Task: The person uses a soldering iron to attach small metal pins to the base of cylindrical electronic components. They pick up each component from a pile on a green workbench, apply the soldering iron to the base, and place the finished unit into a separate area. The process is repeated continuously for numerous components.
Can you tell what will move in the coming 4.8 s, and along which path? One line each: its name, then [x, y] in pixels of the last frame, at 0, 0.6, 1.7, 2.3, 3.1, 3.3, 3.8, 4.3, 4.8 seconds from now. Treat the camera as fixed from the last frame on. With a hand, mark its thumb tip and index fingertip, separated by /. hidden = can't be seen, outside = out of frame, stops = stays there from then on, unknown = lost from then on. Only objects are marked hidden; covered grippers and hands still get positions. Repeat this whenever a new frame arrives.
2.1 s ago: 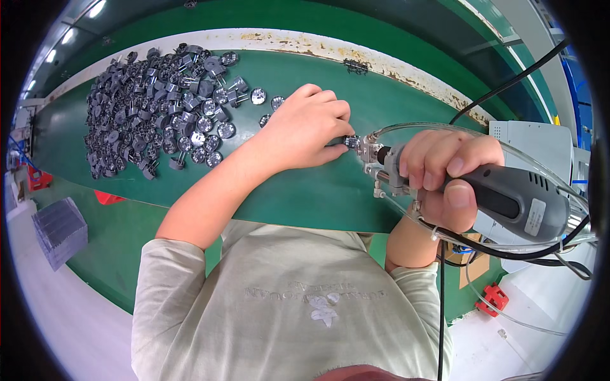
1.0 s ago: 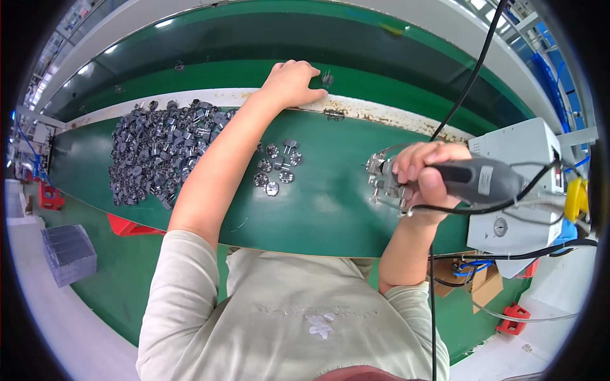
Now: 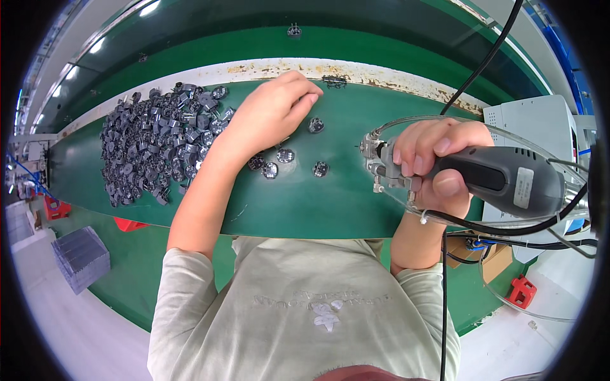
grey electric driver tool: [484, 176] [484, 178] [468, 184] [473, 167] [463, 171] [460, 170] [458, 172] [434, 161] [466, 187]
round dark pinned component: [320, 169] [328, 164] [313, 158] [173, 49] stops
round dark pinned component: [315, 125] [315, 125] [315, 125] [315, 125] [328, 151] stops
left hand: [315, 108]/[314, 101] [328, 176]/[339, 161] [328, 167]/[332, 151] [298, 40]/[294, 18] [322, 162]/[324, 146] [322, 161]/[323, 146] [323, 160]/[323, 146] [325, 163]/[326, 148] [325, 161]/[329, 145]
right hand: [425, 196]/[446, 145] [457, 196]/[459, 151] [423, 205]/[440, 161] [422, 171]/[441, 142] [414, 196]/[426, 147] [418, 196]/[427, 148] [414, 200]/[425, 149] [363, 155]/[385, 141] [428, 214]/[441, 167]

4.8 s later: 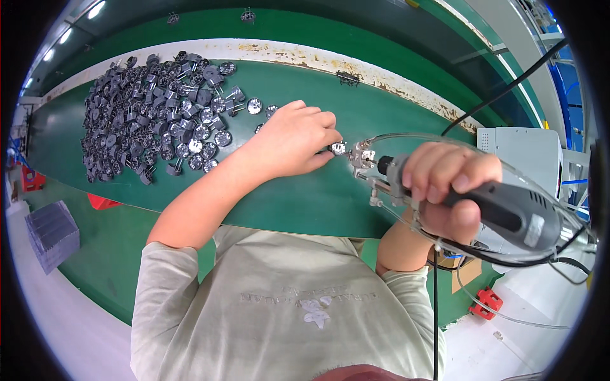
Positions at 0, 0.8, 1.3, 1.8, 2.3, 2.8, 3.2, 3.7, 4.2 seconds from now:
grey electric driver tool: [486, 202] [467, 196] [505, 215] [496, 192] [501, 195] [499, 195] [492, 195] [482, 188] [479, 192]
round dark pinned component: [337, 148] [335, 145] [349, 150] [166, 18] stops
round dark pinned component: hidden hidden hidden hidden [358, 133] [350, 136] [348, 145] [345, 147] [342, 147]
left hand: [326, 156]/[333, 141] [328, 155]/[333, 144] [323, 154]/[328, 143] [301, 108]/[314, 75] [328, 135]/[335, 128] [314, 146]/[326, 130] [329, 158]/[334, 140] [332, 160]/[338, 143] [333, 160]/[338, 142]
right hand: [454, 221]/[464, 181] [404, 203]/[428, 173] [466, 239]/[478, 193] [459, 190]/[473, 161] [456, 206]/[471, 165] [461, 218]/[467, 167] [450, 213]/[459, 170] [440, 193]/[447, 158] [446, 199]/[446, 161]

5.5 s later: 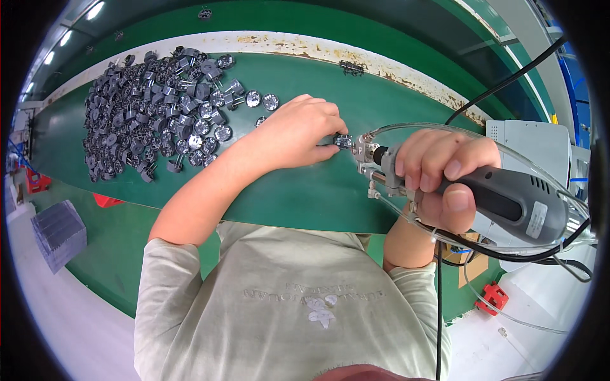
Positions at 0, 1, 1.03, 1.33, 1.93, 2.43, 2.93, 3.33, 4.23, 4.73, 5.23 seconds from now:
grey electric driver tool: [494, 195] [514, 218] [521, 224] [507, 184] [508, 195] [505, 200] [493, 190] [487, 189] [497, 207] [485, 191] [483, 191]
round dark pinned component: [343, 141] [338, 138] [338, 126] [329, 15] [128, 19] stops
round dark pinned component: [289, 138] [289, 138] [289, 138] [289, 138] [339, 139] [335, 142] [339, 144] stops
left hand: [332, 148]/[341, 133] [329, 136]/[333, 126] [328, 127]/[333, 116] [323, 57]/[329, 35] [336, 149]/[333, 131] [329, 151]/[335, 132] [328, 152]/[337, 137] stops
right hand: [448, 207]/[456, 166] [459, 233]/[479, 191] [485, 246]/[496, 198] [480, 184]/[485, 153] [472, 208]/[478, 160] [461, 223]/[470, 171] [446, 194]/[456, 159] [446, 195]/[447, 158] [456, 216]/[460, 177] [433, 204]/[444, 166] [439, 204]/[445, 166]

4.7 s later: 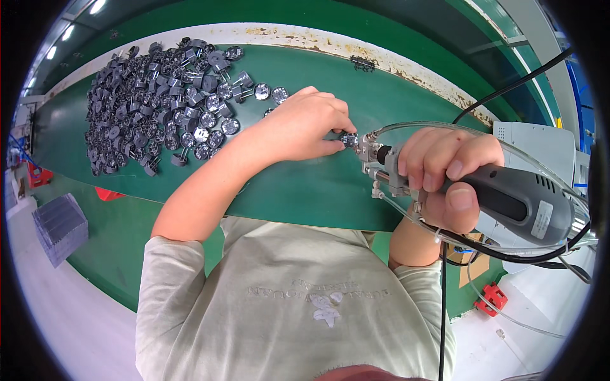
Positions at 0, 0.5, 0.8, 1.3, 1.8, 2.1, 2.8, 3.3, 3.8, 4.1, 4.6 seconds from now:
grey electric driver tool: [498, 194] [497, 194] [495, 192] [492, 193] [499, 217] [497, 216] [493, 196] [490, 197] [477, 205] [517, 219] [516, 204]
round dark pinned component: [349, 140] [349, 140] [349, 139] [349, 140] [344, 139] [346, 138] [348, 138] [348, 138] [344, 141] [349, 135] [356, 1]
left hand: [338, 146]/[349, 133] [338, 145]/[349, 133] [338, 145]/[349, 133] [338, 146]/[349, 133] [342, 149]/[347, 139] [341, 147]/[341, 142] [335, 148]/[343, 130] [337, 146]/[343, 131] [337, 147]/[340, 136] [336, 139]/[341, 126] [297, 83]/[312, 56]
right hand: [448, 206]/[459, 167] [454, 205]/[460, 167] [451, 207]/[460, 166] [448, 207]/[457, 165] [492, 252]/[493, 206] [488, 251]/[489, 206] [456, 224]/[472, 174] [445, 219]/[464, 177] [382, 195]/[417, 175] [476, 244]/[487, 193] [478, 208]/[489, 168]

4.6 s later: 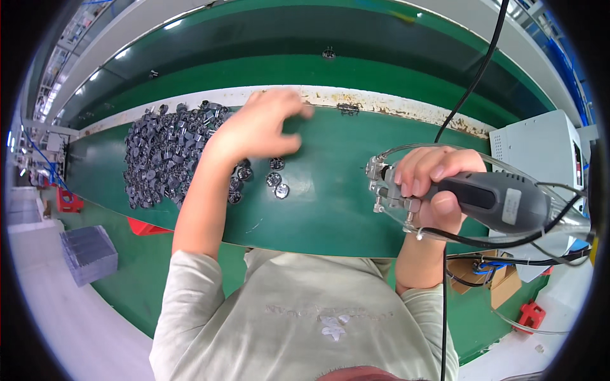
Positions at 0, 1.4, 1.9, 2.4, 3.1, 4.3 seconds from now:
grey electric driver tool: [474, 195] [447, 182] [444, 183] [425, 176] [440, 186] [462, 213]
left hand: [294, 134]/[304, 109] [339, 183]/[344, 167] [340, 183]/[344, 168] [340, 184]/[344, 169] [335, 183]/[344, 168] [332, 181]/[340, 169]
right hand: [424, 207]/[441, 171] [405, 187]/[417, 163] [409, 194]/[411, 166] [358, 177]/[383, 165] [404, 202]/[410, 171] [408, 240]/[422, 196]

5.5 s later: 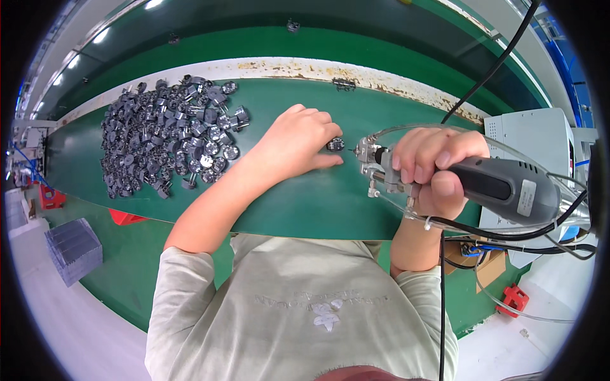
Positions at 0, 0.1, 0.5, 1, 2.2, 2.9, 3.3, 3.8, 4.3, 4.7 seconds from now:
grey electric driver tool: [486, 182] [485, 180] [477, 171] [474, 166] [463, 165] [463, 153] [493, 200] [464, 178] [458, 177] [449, 159]
right hand: [421, 183]/[445, 159] [421, 177]/[444, 156] [435, 170]/[443, 148] [438, 167]/[440, 145] [381, 152]/[407, 144] [427, 159]/[417, 133] [495, 239]/[479, 180] [432, 189]/[424, 158] [420, 186]/[416, 159] [391, 162]/[402, 148]

